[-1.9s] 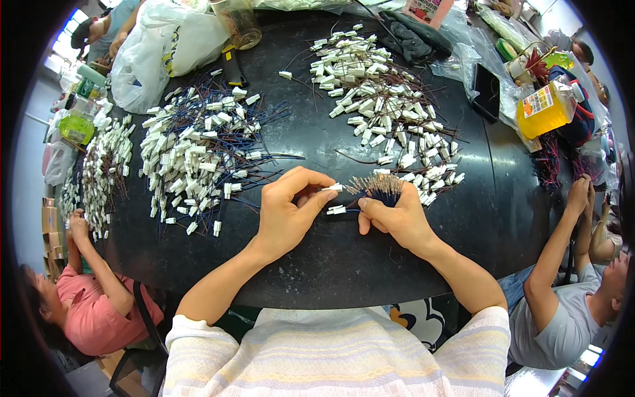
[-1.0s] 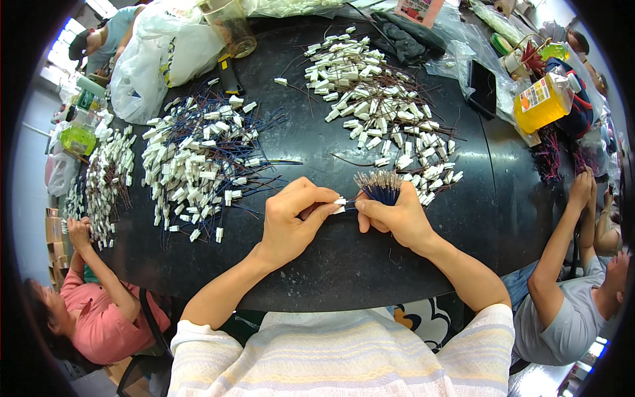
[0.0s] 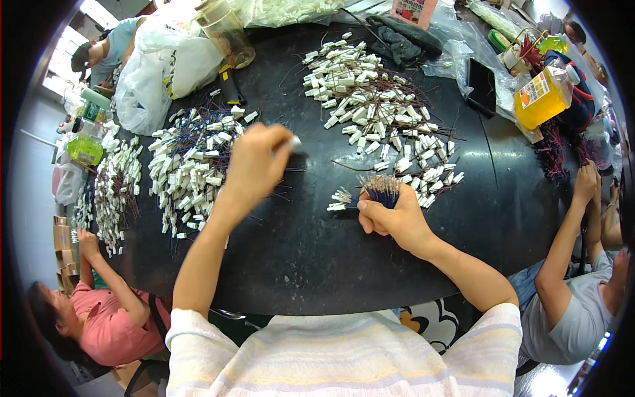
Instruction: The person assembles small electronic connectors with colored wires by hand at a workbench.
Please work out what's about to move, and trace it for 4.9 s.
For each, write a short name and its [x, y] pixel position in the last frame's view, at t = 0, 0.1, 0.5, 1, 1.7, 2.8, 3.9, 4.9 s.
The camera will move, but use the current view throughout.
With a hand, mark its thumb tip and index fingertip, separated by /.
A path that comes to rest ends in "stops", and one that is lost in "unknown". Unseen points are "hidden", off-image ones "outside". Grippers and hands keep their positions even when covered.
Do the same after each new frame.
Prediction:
white connector with brown wire: [336, 206] [335, 209] [334, 219] [336, 227] [337, 230] [337, 208] [334, 228] [336, 225]
white connector with brown wire: [341, 197] [340, 199] [334, 213] [340, 220] [340, 223] [342, 202] [337, 221] [337, 218]
white connector with brown wire: [295, 142] [314, 181] [318, 196] [323, 201] [324, 206] [344, 193] [333, 212] [335, 211]
white connector with brown wire: hidden hidden hidden hidden hidden [330, 127] [334, 202] [339, 199]
left hand: [291, 143]/[288, 139] [307, 184]/[309, 176] [316, 204]/[319, 190] [320, 207]/[323, 193] [319, 212]/[323, 199] [323, 136]/[319, 128] [324, 204]/[327, 198] [321, 161]/[320, 148]
right hand: [361, 205]/[361, 203] [360, 206]/[361, 205] [357, 213]/[356, 211] [357, 215]/[361, 216] [355, 216]/[359, 216] [363, 204]/[362, 198] [358, 214]/[359, 209] [359, 209]/[361, 210]

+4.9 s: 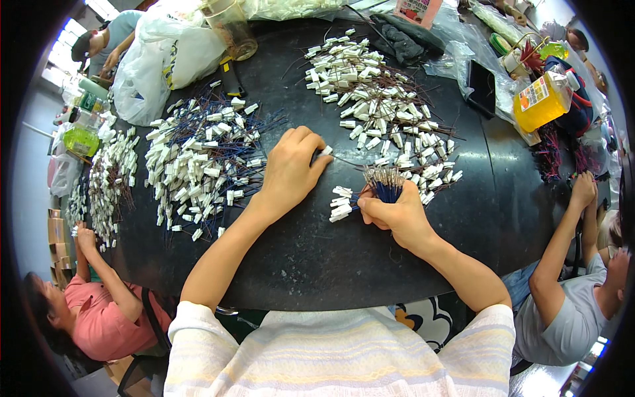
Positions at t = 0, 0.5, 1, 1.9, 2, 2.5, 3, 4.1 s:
bundle of blue wires with metal terminals: [385, 184] [383, 185] [383, 190] [375, 213] [379, 211] [417, 180] [384, 196] [386, 210]
white connector with brown wire: [326, 151] [333, 186] [346, 204] hidden hidden hidden hidden hidden
white connector with brown wire: hidden hidden hidden [383, 171] [383, 171] [378, 175] [328, 192] [344, 217]
left hand: [325, 154]/[325, 141] [322, 194]/[324, 184] [333, 206]/[339, 199] [215, 155]/[212, 130] [258, 154]/[260, 130] [368, 167]/[378, 155] [322, 183]/[325, 185] [341, 189]/[345, 195]
right hand: [362, 202]/[364, 203] [362, 204]/[363, 204] [359, 203]/[360, 203] [357, 223]/[354, 221] [363, 220]/[360, 218] [393, 180]/[390, 180] [360, 209]/[362, 211] [358, 222]/[362, 220]

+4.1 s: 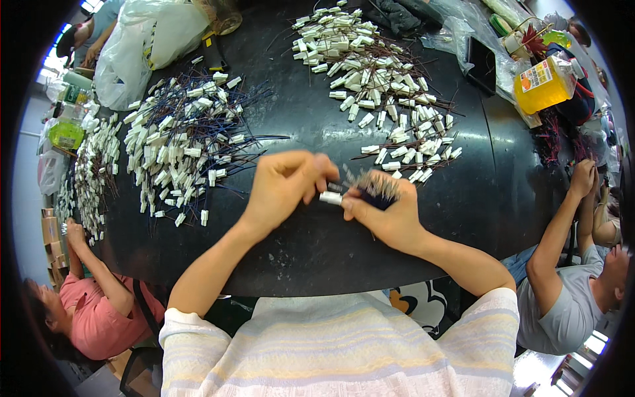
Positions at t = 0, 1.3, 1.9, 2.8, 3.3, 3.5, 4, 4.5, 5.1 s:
bundle of blue wires with metal terminals: [378, 190] [388, 169] [397, 178] [383, 165] [378, 172] [379, 172] [379, 175] [380, 186] [384, 172]
white connector with brown wire: [331, 198] [344, 183] [348, 185] [345, 184] [339, 191] [339, 188] [340, 195] [334, 214] [338, 198]
white connector with brown wire: hidden [326, 164] [330, 173] [336, 172] [328, 181] [330, 183] [326, 195] [321, 208] [325, 202]
white connector with brown wire: hidden [330, 142] [330, 142] [328, 141] [331, 165] [332, 170] [343, 181] [329, 198] [332, 188]
left hand: [328, 167]/[333, 173] [315, 170]/[319, 160] [315, 180]/[321, 168] [321, 143]/[328, 132] [318, 174]/[322, 160] [323, 178]/[327, 164] [331, 186]/[336, 175] [354, 185]/[371, 173] [278, 142]/[281, 125]
right hand: [347, 202]/[352, 200] [360, 180]/[364, 182] [363, 185]/[370, 185] [364, 177]/[356, 174] [355, 185]/[353, 186] [356, 184]/[356, 185] [357, 188]/[354, 186] [350, 202]/[351, 201] [356, 185]/[357, 188]

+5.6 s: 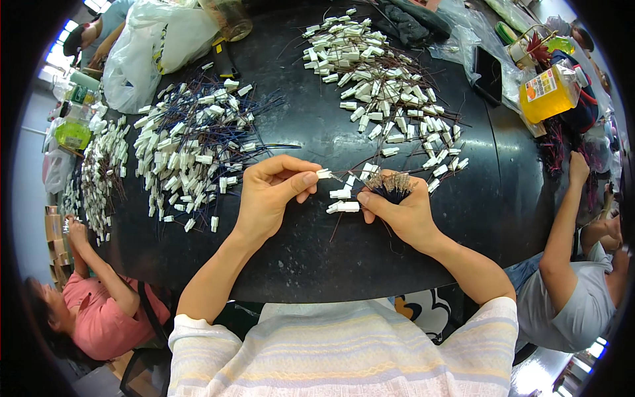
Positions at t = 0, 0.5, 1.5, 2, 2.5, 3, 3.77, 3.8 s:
bundle of blue wires with metal terminals: [391, 188] [390, 188] [391, 178] [404, 170] [392, 186] [390, 187] [381, 194] [382, 193]
white connector with brown wire: [349, 183] [349, 183] [349, 183] [351, 180] [331, 190] [338, 191] [351, 203] [351, 203]
left hand: [313, 176]/[318, 168] [317, 190]/[323, 179] [303, 172]/[300, 169] [332, 190]/[347, 182] [329, 195]/[329, 186] [331, 197]/[332, 188] [341, 206]/[346, 198] [342, 206]/[346, 198]
right hand: [361, 196]/[363, 201] [361, 199]/[364, 203] [366, 185]/[357, 188] [385, 177]/[385, 183] [366, 201]/[369, 202] [364, 201]/[366, 200] [362, 206]/[363, 205] [363, 207]/[364, 206]

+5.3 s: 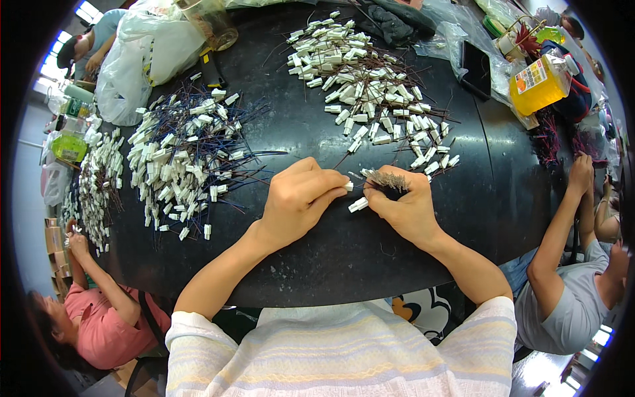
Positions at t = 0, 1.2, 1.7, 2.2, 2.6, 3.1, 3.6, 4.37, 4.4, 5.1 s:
bundle of blue wires with metal terminals: [389, 185] [382, 187] [386, 182] [385, 183] [386, 190] [433, 152] [395, 182] [386, 190] [389, 188] [399, 178]
white connector with brown wire: [358, 204] [347, 213] [346, 204] [341, 200] hidden hidden hidden hidden hidden hidden
white connector with brown wire: [348, 186] [333, 206] [333, 201] hidden hidden hidden hidden hidden hidden hidden
white connector with brown wire: [355, 145] [333, 185] [338, 184] [345, 186] [333, 187] hidden hidden hidden hidden hidden
white connector with brown wire: hidden hidden hidden hidden hidden [369, 175] [337, 181] [350, 198] [352, 197] [355, 208]
white connector with brown wire: hidden hidden hidden hidden hidden [367, 166] hidden hidden hidden [336, 176]
left hand: [341, 190]/[342, 182] [332, 170]/[325, 172] [337, 171]/[330, 175] [343, 178]/[335, 179] [347, 193]/[348, 188] [278, 144]/[290, 122] [330, 189]/[333, 177] [344, 201]/[350, 196] [346, 199]/[352, 194] [333, 182]/[337, 174]
right hand: [369, 192]/[371, 193] [356, 199]/[363, 202] [360, 194]/[363, 195] [358, 193]/[358, 193] [358, 193]/[351, 191] [420, 148]/[406, 150] [371, 191]/[373, 189] [361, 203]/[365, 200] [363, 201]/[366, 198] [371, 188]/[374, 193]

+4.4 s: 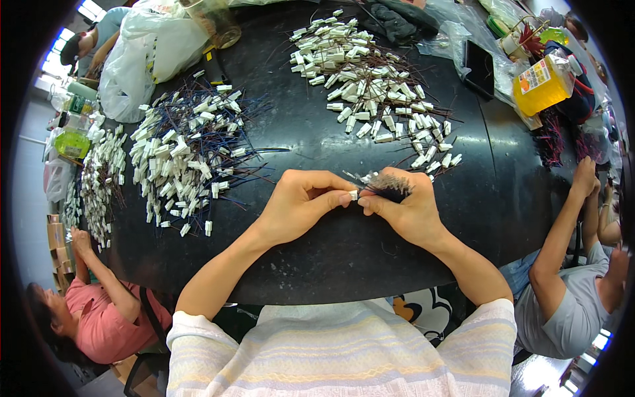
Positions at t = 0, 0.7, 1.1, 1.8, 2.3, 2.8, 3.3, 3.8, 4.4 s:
bundle of blue wires with metal terminals: [390, 187] [400, 176] [396, 180] [395, 182] [386, 191] [433, 152] [429, 152] [398, 175] [391, 189]
white connector with brown wire: [352, 196] [355, 206] [357, 213] [364, 214] [361, 222] [383, 178] [376, 175] [332, 188] hidden
white connector with brown wire: hidden [337, 174] [334, 176] [340, 187] [347, 199] [295, 156] [262, 130] stops
white connector with brown wire: [386, 181] [386, 181] [386, 181] [386, 181] [386, 181] [386, 181] [360, 179] [332, 164] [316, 190]
left hand: [347, 198]/[353, 192] [334, 180]/[338, 173] [330, 180]/[336, 174] [336, 189]/[344, 185] [344, 203]/[352, 194] [290, 160]/[295, 154] [362, 183]/[356, 176] [319, 166]/[313, 160] [315, 196]/[314, 188]
right hand: [363, 200]/[367, 197] [372, 187]/[375, 191] [371, 190]/[376, 196] [373, 194]/[375, 192] [364, 203]/[366, 199] [394, 165]/[394, 165] [401, 160]/[397, 157] [370, 176]/[364, 172] [357, 198]/[360, 194]

